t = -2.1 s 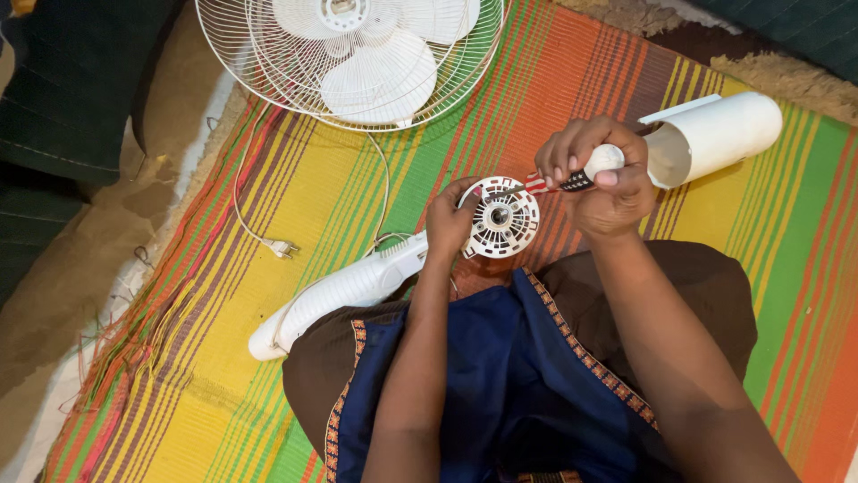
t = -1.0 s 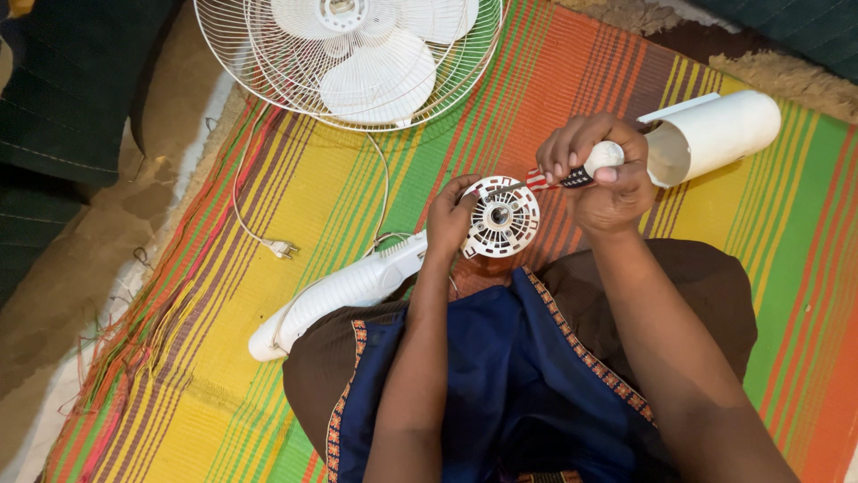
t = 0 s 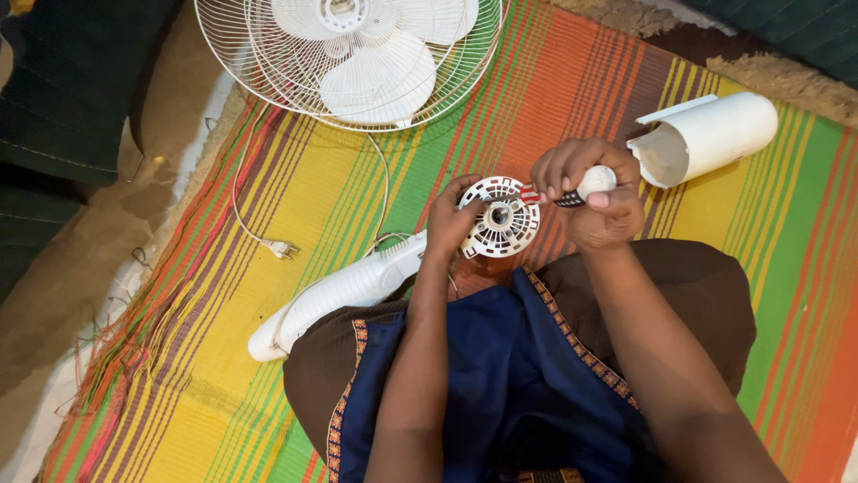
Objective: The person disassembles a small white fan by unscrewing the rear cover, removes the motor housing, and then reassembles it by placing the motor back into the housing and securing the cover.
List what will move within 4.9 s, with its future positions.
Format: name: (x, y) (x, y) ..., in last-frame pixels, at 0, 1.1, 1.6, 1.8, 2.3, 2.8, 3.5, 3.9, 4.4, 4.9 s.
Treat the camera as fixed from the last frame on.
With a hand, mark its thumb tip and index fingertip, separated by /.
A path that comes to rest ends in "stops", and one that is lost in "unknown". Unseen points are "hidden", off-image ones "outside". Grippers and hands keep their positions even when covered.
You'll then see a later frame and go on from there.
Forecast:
stars-and-stripes screwdriver: (555, 196) (565, 190) (561, 192) (561, 192) (544, 184) (545, 171) (536, 171) (523, 163) stops
right hand: (596, 200)/(575, 190) (611, 193)/(589, 181) (604, 193)/(581, 182) (605, 195)/(582, 183) (562, 177)/(557, 165) (532, 174)/(577, 136) (518, 194)/(545, 137) (512, 163)/(552, 134) (509, 148)/(557, 120) (515, 157)/(567, 126)

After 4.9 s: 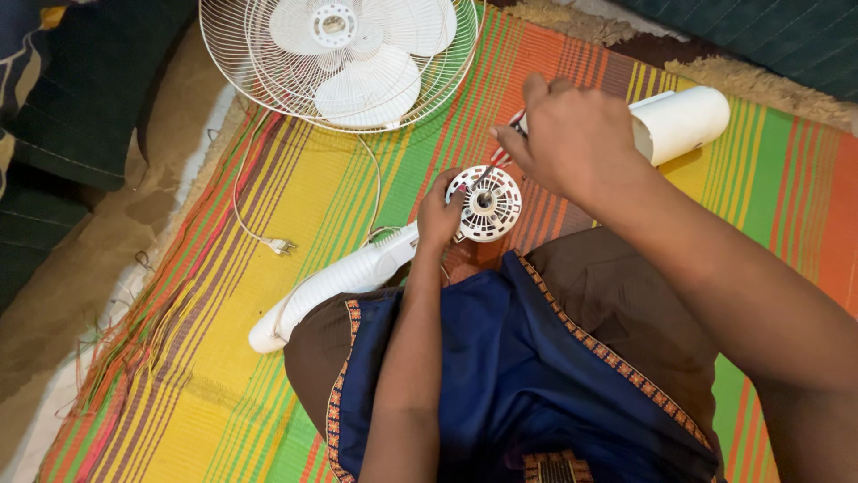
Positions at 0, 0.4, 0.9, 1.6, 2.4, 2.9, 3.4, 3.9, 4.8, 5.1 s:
stars-and-stripes screwdriver: (507, 144) (514, 139) (506, 169) (501, 137) (497, 130) (508, 116) (510, 119) stops
left hand: (460, 191)/(457, 171) (469, 200)/(446, 168) (476, 222)/(443, 184) (477, 232)/(454, 191) (474, 223)/(440, 186) (479, 233)/(445, 190) (479, 237)/(447, 195) (480, 237)/(446, 195) (475, 236)/(437, 199) (476, 236)/(438, 199)
right hand: (499, 134)/(545, 104) (508, 142)/(527, 102) (506, 173)/(520, 141) (490, 120)/(527, 93) (486, 136)/(494, 95) (510, 121)/(503, 76) (516, 125)/(514, 93) (510, 132)/(523, 93) (503, 133)/(532, 90) (512, 141)/(526, 83)

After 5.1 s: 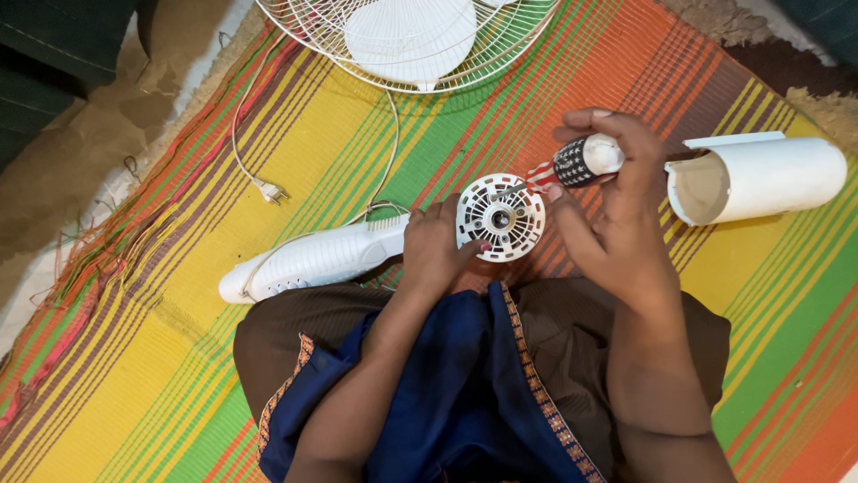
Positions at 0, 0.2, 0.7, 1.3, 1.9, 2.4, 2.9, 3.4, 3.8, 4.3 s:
stars-and-stripes screwdriver: (562, 169) (553, 176) (550, 169) (543, 187) (540, 187) (557, 204) (550, 179) (539, 186) (547, 200) (558, 180)
right hand: (552, 188)/(596, 123) (527, 179)/(584, 126) (546, 176)/(588, 127) (544, 216)/(558, 165) (541, 215)/(558, 168) (536, 200)/(565, 191) (540, 193)/(585, 152) (538, 211)/(556, 168) (536, 216)/(567, 165) (555, 203)/(601, 143)

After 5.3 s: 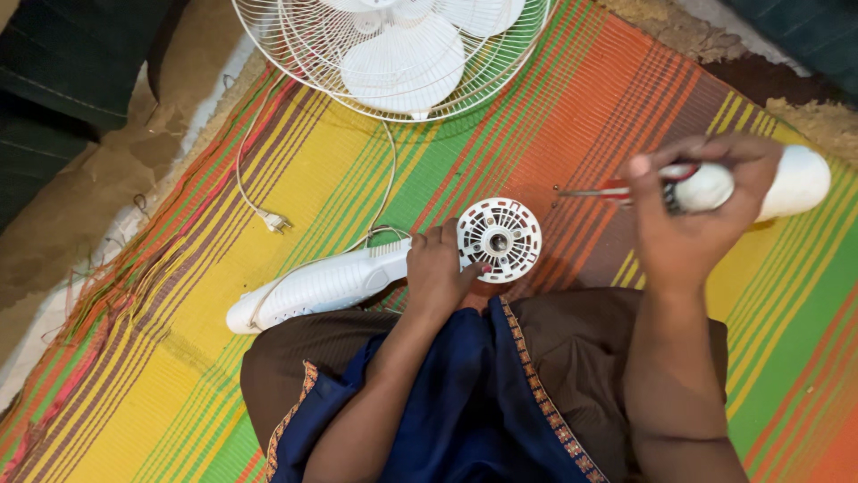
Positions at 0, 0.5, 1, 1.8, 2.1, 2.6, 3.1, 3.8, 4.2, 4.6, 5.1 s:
stars-and-stripes screwdriver: (652, 189) (581, 173) (568, 182) (570, 203) (533, 252) (529, 256) (527, 255) (523, 254) (527, 253) (530, 251) (526, 246)
right hand: (640, 158)/(695, 157) (565, 178)/(582, 163) (558, 192)/(569, 177) (546, 210)/(554, 200) (513, 258)/(517, 246) (511, 259)/(519, 247) (508, 255)/(515, 245) (507, 256)/(518, 243) stops

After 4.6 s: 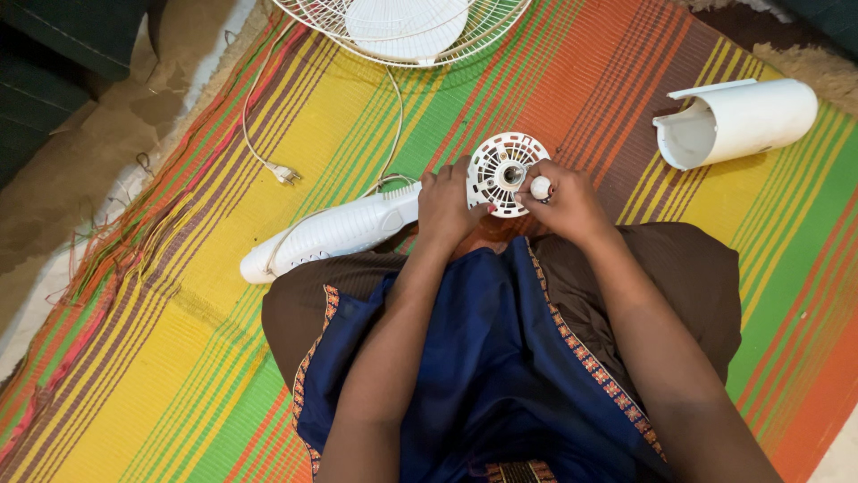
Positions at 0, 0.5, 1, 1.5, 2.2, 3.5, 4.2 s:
stars-and-stripes screwdriver: (542, 189) (537, 186) (546, 186) (610, 143) (614, 176) (588, 188) (667, 148)
white fan motor with stand: (509, 174) (510, 173) (511, 174) (514, 176) (515, 177) (528, 174) (512, 184)
left hand: (492, 211)/(465, 156) (493, 211)/(465, 156) (492, 213)/(466, 156) (495, 214)/(469, 157) (495, 214)/(470, 160) (514, 198)/(512, 188) (488, 201)/(495, 184)
right hand: (519, 197)/(529, 184) (518, 194)/(529, 180) (521, 198)/(530, 185) (593, 154)/(608, 134) (560, 159)/(564, 150) (560, 204)/(562, 193) (630, 133)/(654, 127)

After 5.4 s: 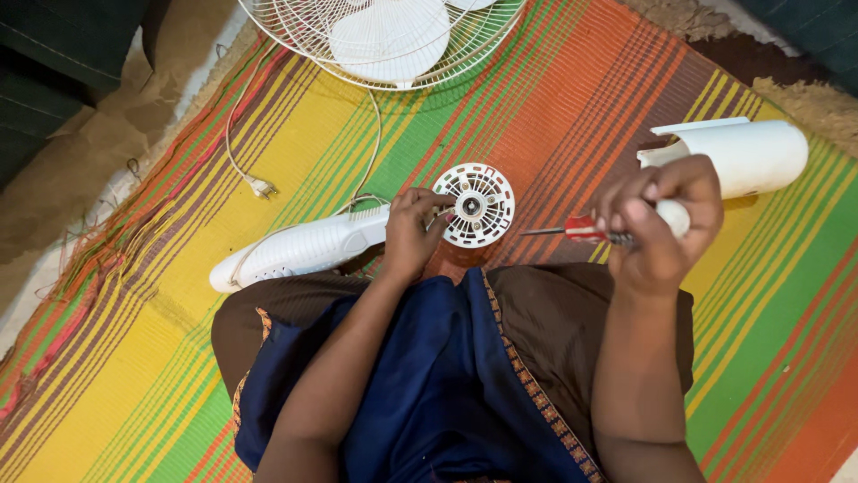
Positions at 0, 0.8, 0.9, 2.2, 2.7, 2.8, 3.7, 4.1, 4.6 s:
stars-and-stripes screwdriver: (606, 228) (533, 246) (533, 245) (538, 249) (532, 248) (529, 249) (533, 247) (516, 231) (520, 245)
left hand: (450, 220)/(451, 201) (445, 221)/(447, 203) (444, 221)/(447, 203) (467, 237)/(467, 228) (467, 237)/(467, 228) (467, 237)/(468, 228) (434, 217)/(420, 190) (440, 205)/(431, 187) (441, 201)/(433, 185)
right hand: (634, 196)/(656, 197) (549, 247)/(568, 240) (549, 246)/(567, 241) (553, 254)/(575, 249) (543, 256)/(564, 248) (531, 264)/(554, 249) (575, 277)/(564, 213) (565, 242)/(528, 202) (530, 271)/(537, 211)

